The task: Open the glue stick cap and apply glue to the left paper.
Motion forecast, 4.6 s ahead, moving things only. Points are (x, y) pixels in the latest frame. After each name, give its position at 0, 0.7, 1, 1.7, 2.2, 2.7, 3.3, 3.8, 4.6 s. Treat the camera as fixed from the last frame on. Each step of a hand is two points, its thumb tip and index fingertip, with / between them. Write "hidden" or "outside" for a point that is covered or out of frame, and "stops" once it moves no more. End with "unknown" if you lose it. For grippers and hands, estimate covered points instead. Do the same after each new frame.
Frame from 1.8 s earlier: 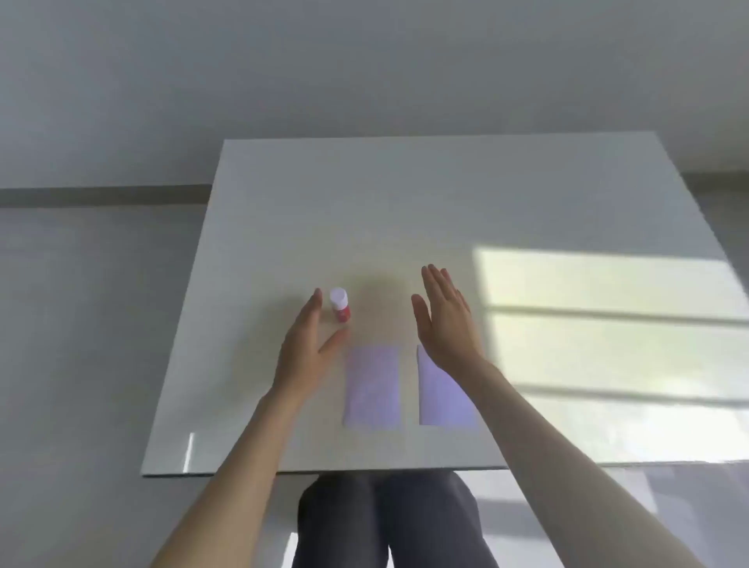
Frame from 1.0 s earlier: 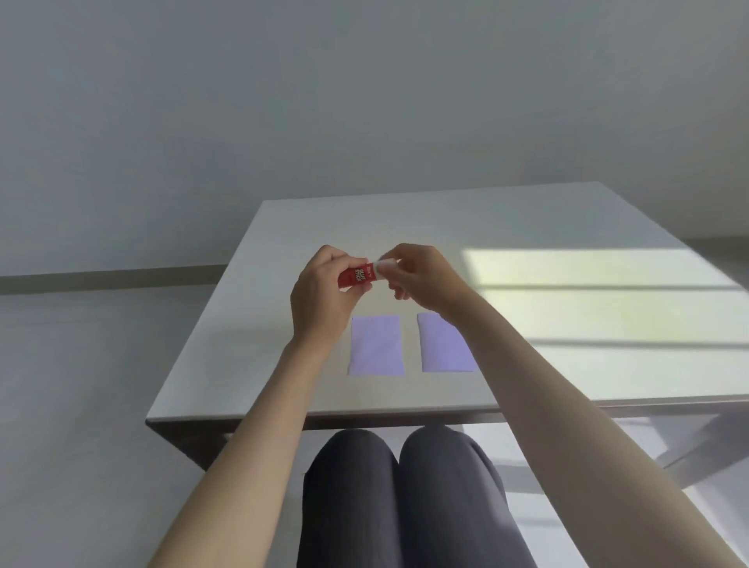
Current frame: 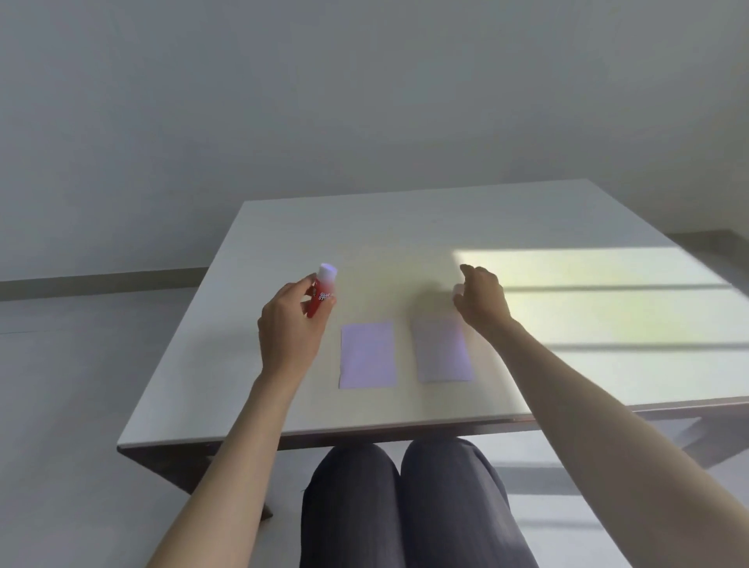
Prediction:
red glue stick: (321, 289) (356, 269) (365, 274) (380, 293) (417, 300) (373, 314) (368, 343) (378, 355) (417, 350)
left hand: (328, 292)/(323, 281) (365, 260)/(359, 265) (374, 263)/(368, 269) (387, 295)/(386, 283) (342, 346)/(347, 306) (357, 375)/(330, 299) (357, 377)/(353, 318) (356, 378)/(356, 323) (354, 380)/(357, 323)
right hand: (467, 288)/(464, 292) (383, 282)/(375, 300) (397, 283)/(384, 284) (401, 301)/(403, 333) (419, 288)/(421, 294) (366, 319)/(368, 314) (358, 350)/(362, 343) (367, 363)/(370, 358) (410, 356)/(417, 356)

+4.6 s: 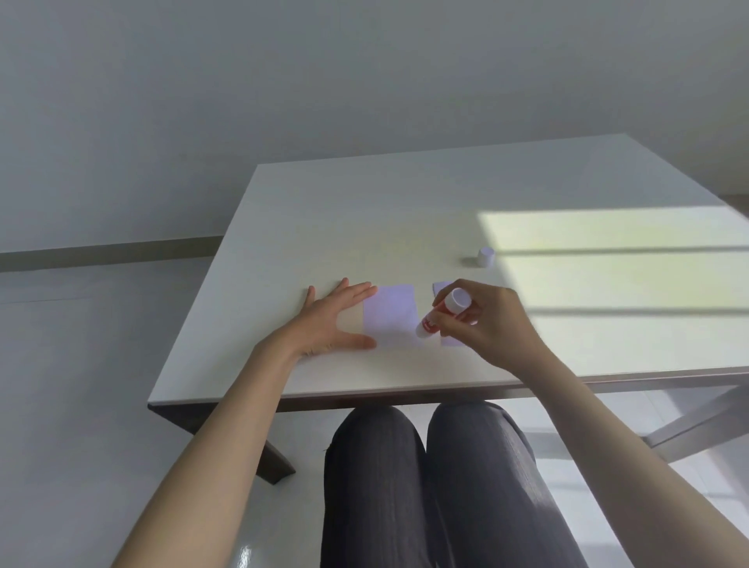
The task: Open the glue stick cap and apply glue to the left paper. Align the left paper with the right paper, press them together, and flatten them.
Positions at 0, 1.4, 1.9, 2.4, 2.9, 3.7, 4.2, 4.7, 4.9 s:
red glue stick: (444, 313) (358, 224) (351, 247) stops
purple paper sheet: (390, 315) (390, 315) (390, 315) (374, 310) (416, 260) (471, 301) (471, 304) (469, 310) (440, 309)
left hand: (377, 343)/(378, 287) (363, 212)/(360, 204) (353, 239)/(345, 233) (331, 222)/(311, 214) (393, 287)/(396, 288) (448, 307)/(423, 293) (448, 312)/(422, 297) (447, 316)/(453, 288) (421, 314)/(424, 284)
right hand: (437, 319)/(443, 319) (379, 294)/(367, 298) (357, 393)/(383, 358) (404, 338)/(401, 343) (458, 297)/(452, 303) (497, 327)/(498, 332) (504, 331)/(499, 335) (497, 335)/(477, 294) (470, 327)/(449, 290)

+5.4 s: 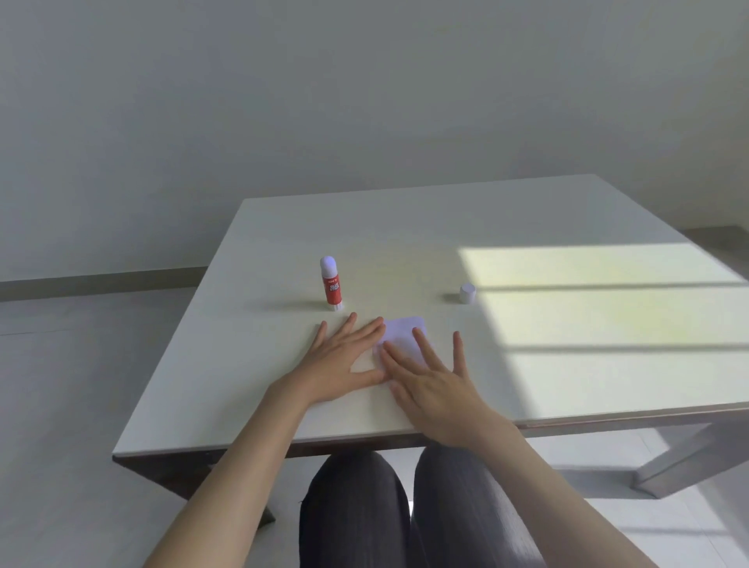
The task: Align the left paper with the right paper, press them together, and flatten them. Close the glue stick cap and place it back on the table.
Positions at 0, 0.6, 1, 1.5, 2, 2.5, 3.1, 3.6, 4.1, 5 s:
red glue stick: (332, 283) (332, 283) (332, 283) (332, 283) (351, 282) (369, 277) (365, 284) (356, 296) (342, 300) (352, 320)
small white glue cap: (467, 293) (467, 293) (467, 293) (467, 293) (467, 293) (467, 293) (467, 293) (440, 289) (406, 284) (363, 306)
left hand: (388, 371)/(385, 320) (390, 379)/(384, 317) (389, 381)/(382, 318) (385, 366)/(381, 318) (354, 275)/(362, 296) (372, 266)/(377, 270) (376, 266)/(363, 278) (374, 281)/(353, 287) (359, 301)/(337, 299) (373, 325)/(349, 322)
right hand: (395, 376)/(383, 339) (407, 339)/(403, 305) (414, 344)/(412, 308) (417, 356)/(413, 316) (419, 324)/(412, 317) (380, 313)/(398, 305) (380, 291)/(383, 299) (394, 306)/(425, 263) (408, 291)/(408, 273) (360, 283)/(407, 323)

